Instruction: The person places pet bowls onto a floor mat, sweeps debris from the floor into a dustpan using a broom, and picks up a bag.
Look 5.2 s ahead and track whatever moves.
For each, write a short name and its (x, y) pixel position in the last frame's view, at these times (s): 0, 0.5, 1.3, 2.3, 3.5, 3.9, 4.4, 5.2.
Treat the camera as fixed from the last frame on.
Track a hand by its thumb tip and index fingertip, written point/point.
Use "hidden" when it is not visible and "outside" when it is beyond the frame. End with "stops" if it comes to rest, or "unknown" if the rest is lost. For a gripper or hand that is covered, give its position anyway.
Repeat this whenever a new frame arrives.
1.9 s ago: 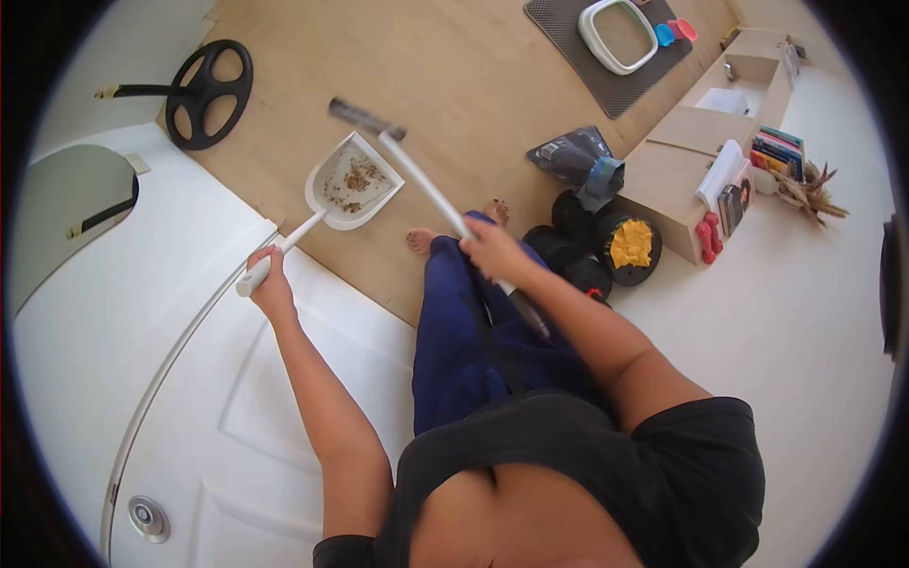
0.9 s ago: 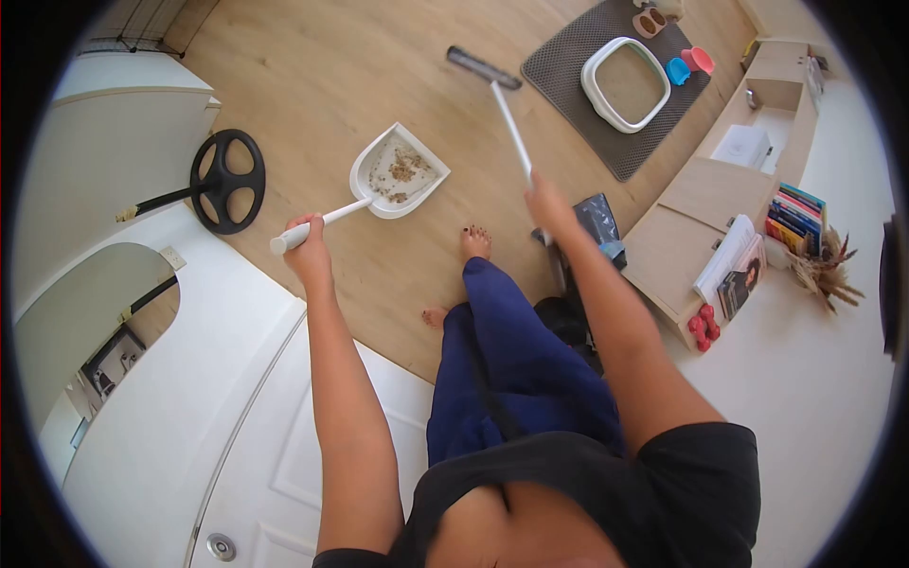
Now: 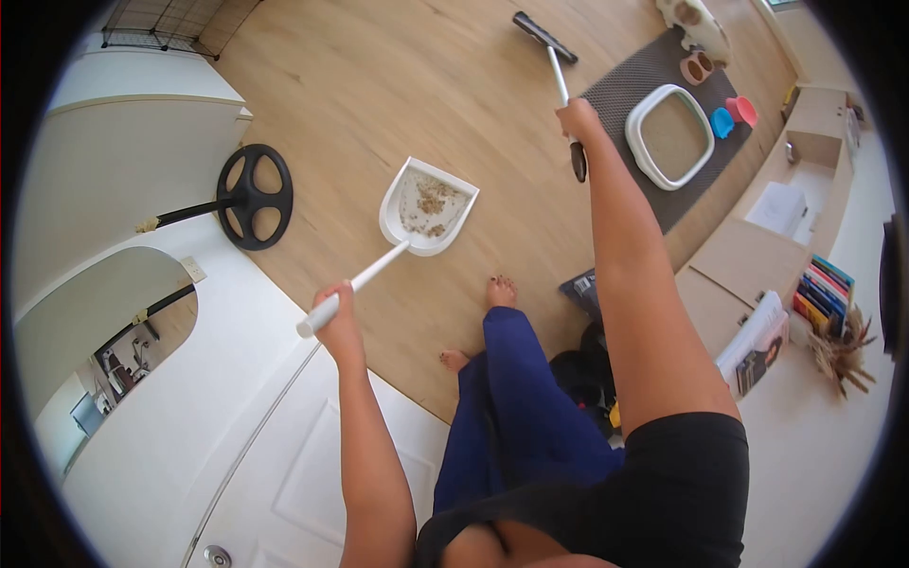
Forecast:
white long-handled dustpan: (425, 214) (419, 223) (379, 175) outside (374, 13) (347, 40) (317, 144) outside
broom with white handle and dark head: (562, 88) (506, 260) (541, 155) outside outside outside (435, 67) outside
left hand: (345, 282)/(343, 289) (359, 281)/(356, 281) (304, 217)/(305, 222) outside (304, 73)/(304, 82) (286, 121)/(288, 129) (281, 239)/(286, 244) (239, 39)/(242, 50)
right hand: (560, 115)/(560, 114) (546, 326)/(547, 296) (556, 220)/(565, 200) (545, 13)/(532, 6) outside (524, 3)/(521, 2) (476, 91)/(472, 77) outside

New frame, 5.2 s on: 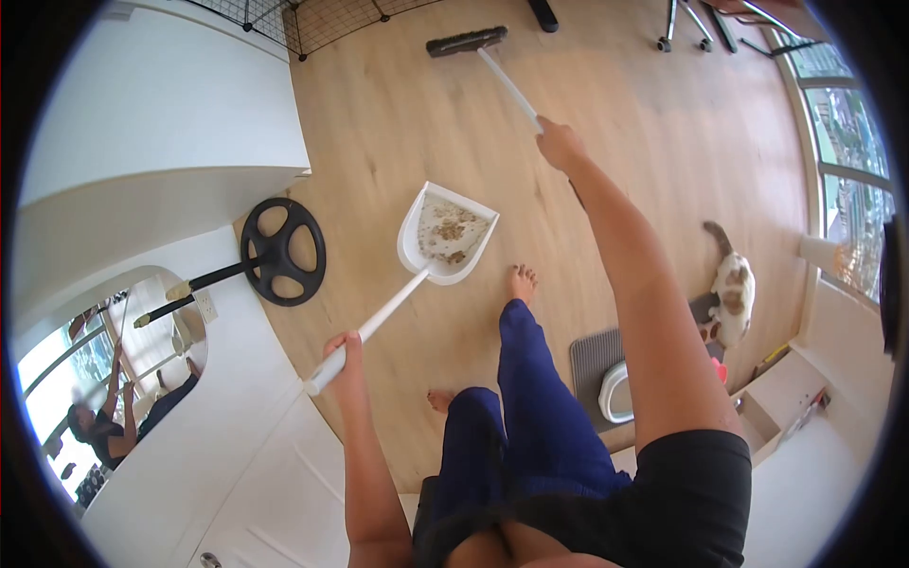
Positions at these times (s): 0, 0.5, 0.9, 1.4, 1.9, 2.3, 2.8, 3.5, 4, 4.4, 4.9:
white long-handled dustpan: (443, 241) (449, 223) (446, 218) (454, 210) (448, 233) (443, 255) (448, 243) (453, 242) (452, 244) (436, 279) (424, 281)
broom with white handle and dark head: (518, 97) (557, 80) (617, 175) (575, 234) (609, 337) (604, 246) (592, 259) (621, 226) (625, 331) (554, 363) (562, 287)
left hand: (352, 334)/(351, 337) (405, 271)/(400, 269) (407, 266)/(402, 262) (428, 231)/(425, 230) (381, 289)/(378, 286) (373, 311)/(370, 308) (405, 307)/(401, 307) (412, 306)/(408, 303) (380, 322)/(378, 319) (363, 370)/(361, 367) (347, 405)/(346, 402)
right hand: (539, 133)/(539, 118) (592, 130)/(588, 114) (649, 245)/(649, 224) (587, 297)/(593, 275) (601, 404)/(611, 385) (594, 311)/(603, 294) (594, 321)/(601, 305) (607, 267)/(611, 260) (607, 380)/(618, 365) (539, 404)/(546, 394) (559, 328)/(564, 319)

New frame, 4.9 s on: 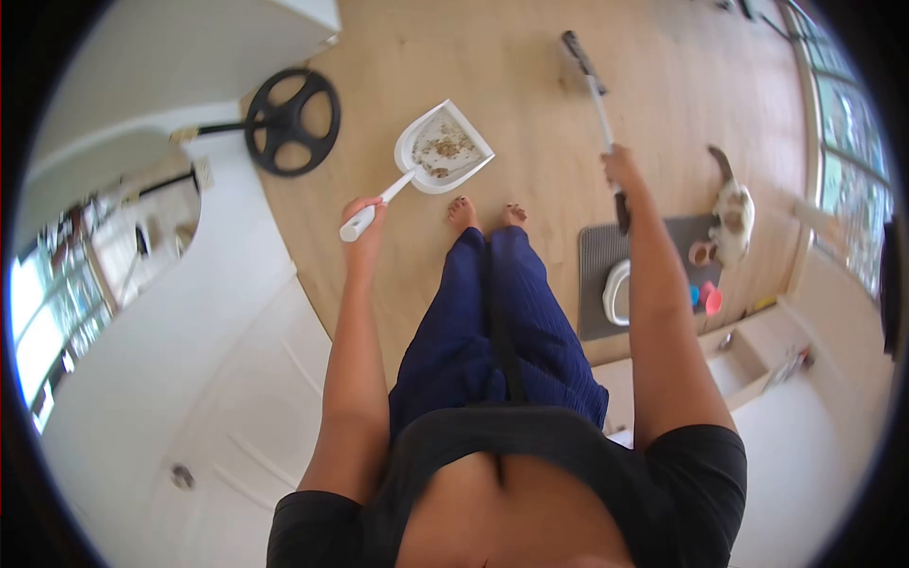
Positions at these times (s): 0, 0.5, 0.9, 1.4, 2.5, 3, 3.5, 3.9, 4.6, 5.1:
white long-handled dustpan: (439, 152) (408, 173) (364, 211) (345, 262) (294, 226) stops
broom with white handle and dark head: (604, 121) (455, 215) (437, 105) (329, 298) (256, 311) (249, 264) (299, 350) (366, 423) (449, 443) (464, 431)
left hand: (381, 205)/(379, 204) (341, 288)/(340, 288) (315, 371)/(315, 370) (288, 392)/(288, 391) (206, 349)/(201, 351) (365, 411)/(370, 405) (404, 460)/(403, 453) (501, 450)/(502, 446) (515, 438)/(523, 432) (531, 389)/(534, 385)
right hand: (601, 158)/(603, 155) (511, 257)/(507, 233) (461, 126)/(467, 128) (360, 322)/(361, 304) (267, 317)/(270, 313) (273, 260)/(275, 255) (293, 343)/(293, 342) (351, 429)/(354, 423) (445, 460)/(443, 449) (463, 447)/(461, 438)

